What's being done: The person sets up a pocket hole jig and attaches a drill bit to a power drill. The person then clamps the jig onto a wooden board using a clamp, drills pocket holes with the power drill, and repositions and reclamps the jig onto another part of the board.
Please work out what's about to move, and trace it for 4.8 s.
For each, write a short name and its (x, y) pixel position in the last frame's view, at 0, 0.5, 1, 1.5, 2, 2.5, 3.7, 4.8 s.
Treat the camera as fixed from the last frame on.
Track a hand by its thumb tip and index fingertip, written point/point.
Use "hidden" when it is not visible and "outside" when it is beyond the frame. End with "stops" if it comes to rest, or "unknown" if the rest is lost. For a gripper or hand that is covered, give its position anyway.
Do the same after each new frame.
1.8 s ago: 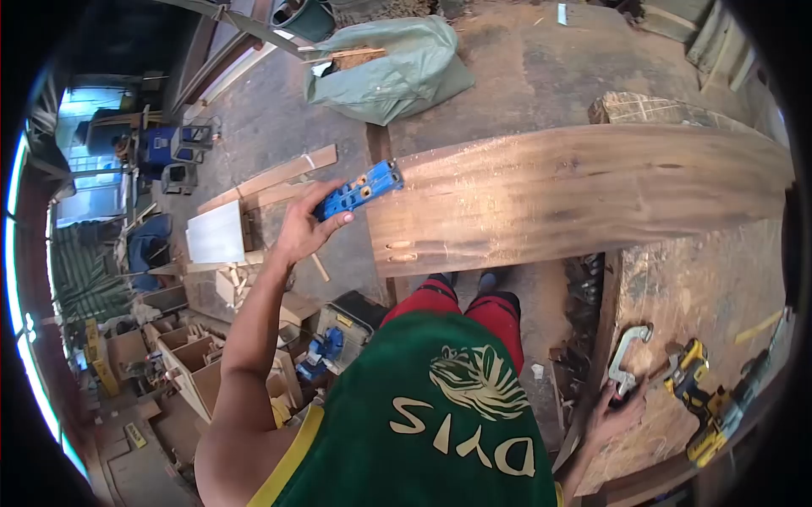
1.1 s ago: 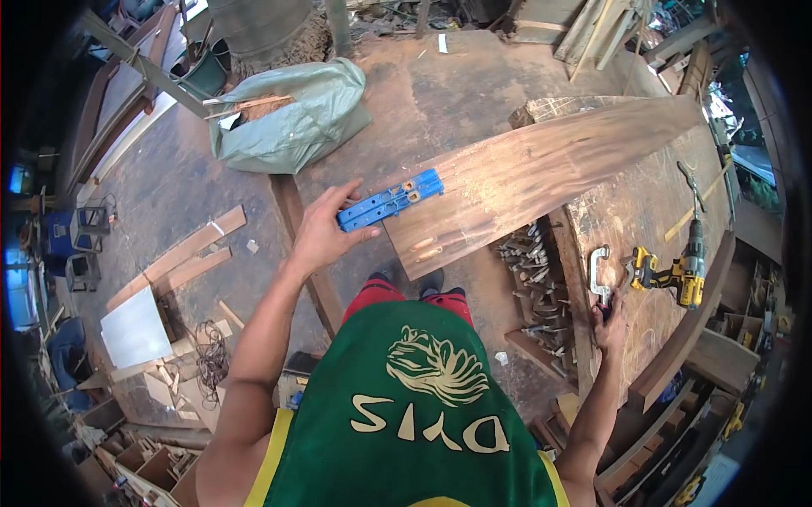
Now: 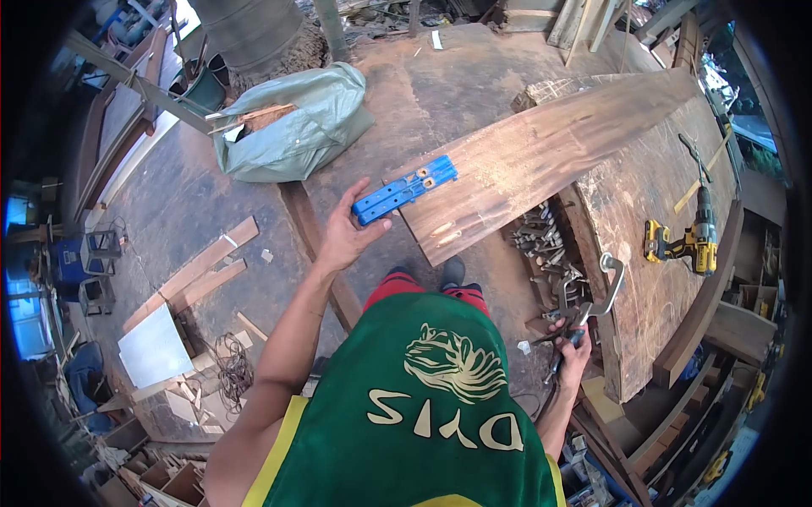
blue pocket hole jig: (406, 190) (405, 191) (405, 189) (405, 189) (405, 189) (406, 189) (414, 196) (433, 217)
metal locking C-clamp: (584, 313) (589, 310) (584, 305) (577, 305) (583, 299) (602, 286) (621, 252) (620, 254)
left hand: (389, 225)/(368, 182) (363, 205)/(370, 189) (364, 202)/(373, 191) (373, 198)/(375, 187) (379, 199)/(377, 192) (378, 197)/(378, 194) (381, 206)/(381, 206) (392, 215)/(410, 221)
right hand: (559, 340)/(572, 312) (566, 337)/(580, 306) (560, 334)/(575, 302) (552, 337)/(567, 304) (561, 330)/(574, 296) (582, 316)/(590, 291) (615, 279)/(633, 256) (555, 234)/(572, 202)

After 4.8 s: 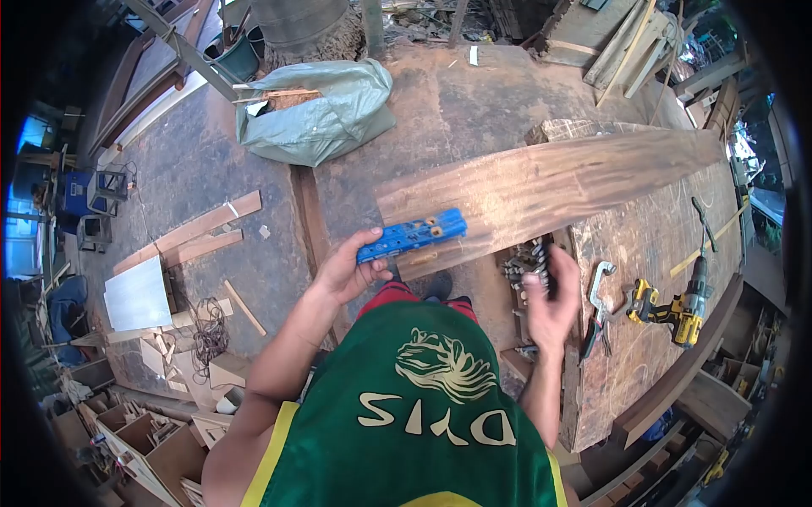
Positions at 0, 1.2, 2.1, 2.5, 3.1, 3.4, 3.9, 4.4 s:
blue pocket hole jig: (411, 236) (451, 272) (448, 280) (435, 287) (304, 283) (233, 252) (261, 261) (290, 247)
left hand: (371, 226)/(388, 235) (446, 284)/(441, 238) (444, 285)/(436, 255) (428, 291)/(426, 262) (267, 287)/(276, 275) (210, 282)/(218, 274) (241, 282)/(245, 275) (274, 270)/(266, 255)
right hand: (527, 278)/(553, 249) (467, 300)/(475, 273) (460, 305)/(477, 275) (447, 315)/(462, 282) (425, 251)/(457, 199) (333, 299)/(323, 260) (374, 264)/(375, 230) (420, 330)/(420, 319)

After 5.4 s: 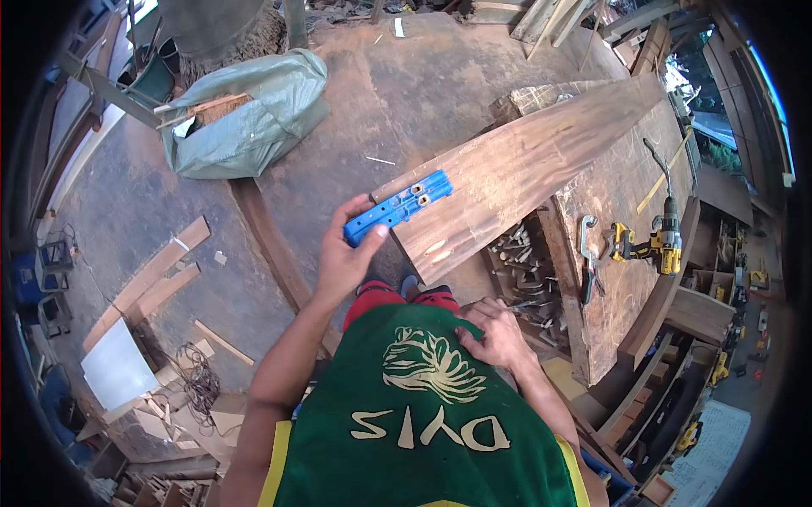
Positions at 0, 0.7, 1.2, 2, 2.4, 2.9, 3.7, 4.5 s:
left hand: (388, 230)/(369, 201) (473, 282)/(402, 221) (605, 403)/(619, 383) (658, 399)/(670, 393) (674, 371)/(681, 366) (697, 332)/(699, 329) (710, 268)/(710, 267) (721, 284)/(723, 284)
right hand: (464, 333)/(462, 317) (519, 369)/(522, 355) (639, 489)/(642, 488) (629, 407)/(626, 409) (576, 401)/(571, 403) (639, 344)/(641, 343) (660, 313)/(659, 313) (670, 294)/(668, 296)

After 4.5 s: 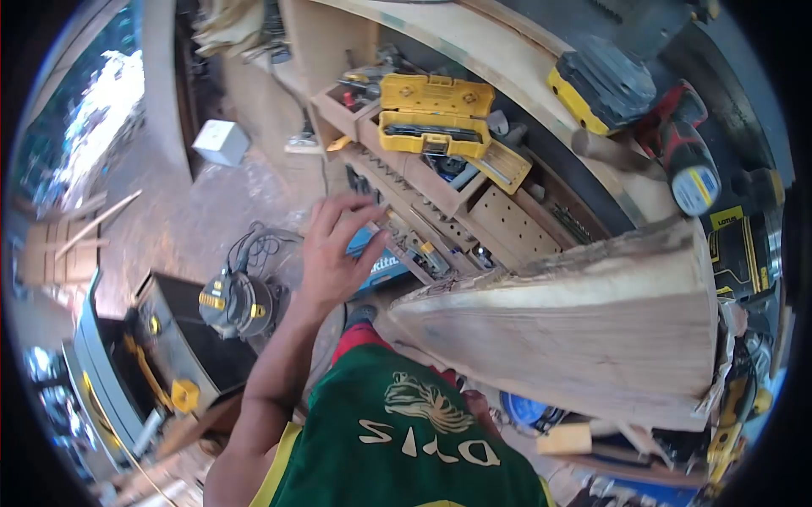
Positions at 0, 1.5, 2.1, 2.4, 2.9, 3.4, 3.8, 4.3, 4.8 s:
small blue-handled hex key: hidden hidden hidden hidden hidden hidden (410, 272) outside outside
left hand: (380, 234)/(377, 212) (459, 211)/(447, 179) (457, 169)/(459, 166) (453, 168)/(452, 165) (455, 178)/(457, 168) (461, 165)/(463, 160) (405, 281)/(393, 278) outside outside
right hand: (455, 402)/(459, 397) (411, 403)/(409, 399) (419, 411)/(414, 408) (414, 422)/(409, 420) (413, 420)/(411, 416) (410, 457)/(406, 453) (419, 486)/(420, 483) outside outside

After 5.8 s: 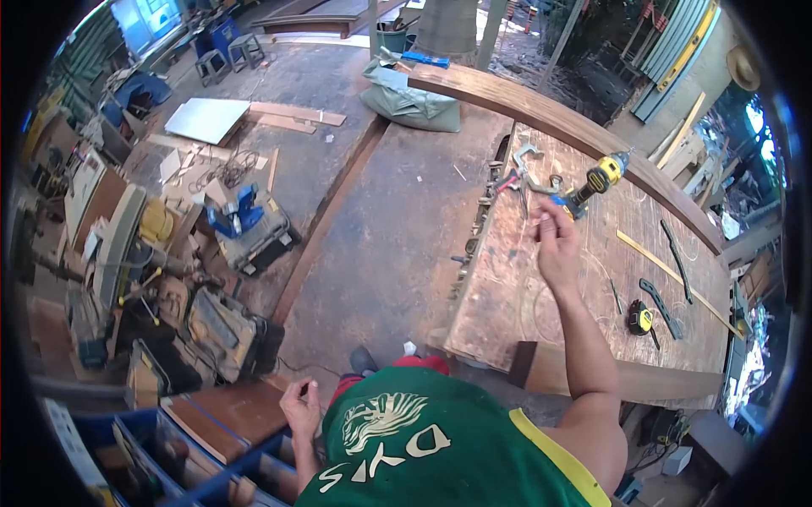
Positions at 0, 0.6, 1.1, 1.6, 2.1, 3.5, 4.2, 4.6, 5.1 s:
yellow cordless drill with bit: (596, 181) (596, 181) (602, 190) (558, 240) (527, 259) (537, 259) stops
small blue-handled hex key: (558, 200) (647, 161) (634, 160) (598, 206) (583, 231) (606, 192) stops
left hand: (312, 384)/(310, 381) (317, 216)/(317, 214) (428, 141)/(430, 143) (563, 167)/(567, 189) (589, 204)/(600, 225) (586, 197)/(598, 215) stops
right hand: (543, 218)/(539, 202) (603, 141)/(651, 155) (597, 158)/(638, 164) (553, 193)/(608, 209) (552, 210)/(591, 233) (602, 189)/(607, 195) (602, 192)/(606, 192) stops

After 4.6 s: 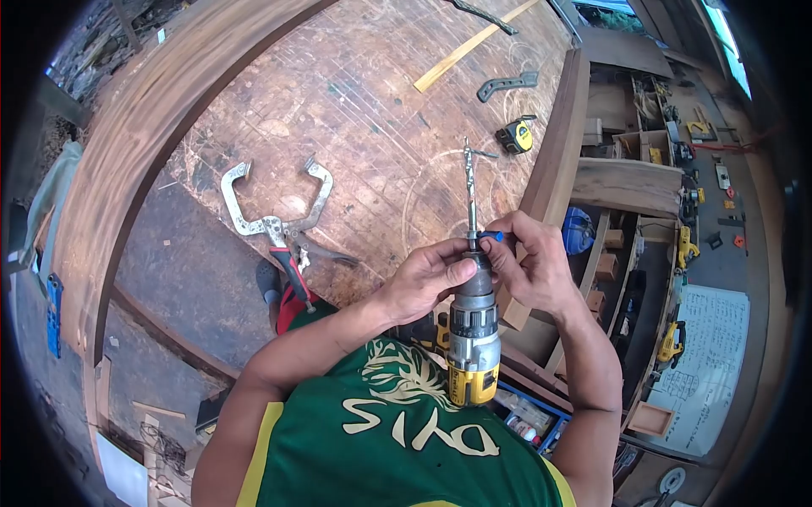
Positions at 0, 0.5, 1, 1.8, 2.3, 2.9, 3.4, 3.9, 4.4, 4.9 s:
small blue-handled hex key: (491, 236) (492, 235) (488, 238) (498, 237) (503, 238) (505, 225) (507, 214) (501, 208) (495, 205) (506, 207)
left hand: (469, 261)/(488, 251) (474, 272)/(489, 247) (475, 269)/(489, 254) (490, 274)/(495, 262) (493, 263)/(497, 253) (490, 268)/(507, 261) (486, 248)/(507, 246) (484, 242)/(507, 245) (489, 246)/(509, 251) (495, 249)/(510, 261)
right hand: (487, 248)/(491, 240) (487, 248)/(489, 237) (488, 246)/(497, 235) (481, 243)/(497, 238) (485, 243)/(502, 239) (517, 251)/(494, 229) (508, 254)/(493, 227) (511, 250)/(488, 221) (514, 249)/(485, 219) (517, 249)/(491, 223)

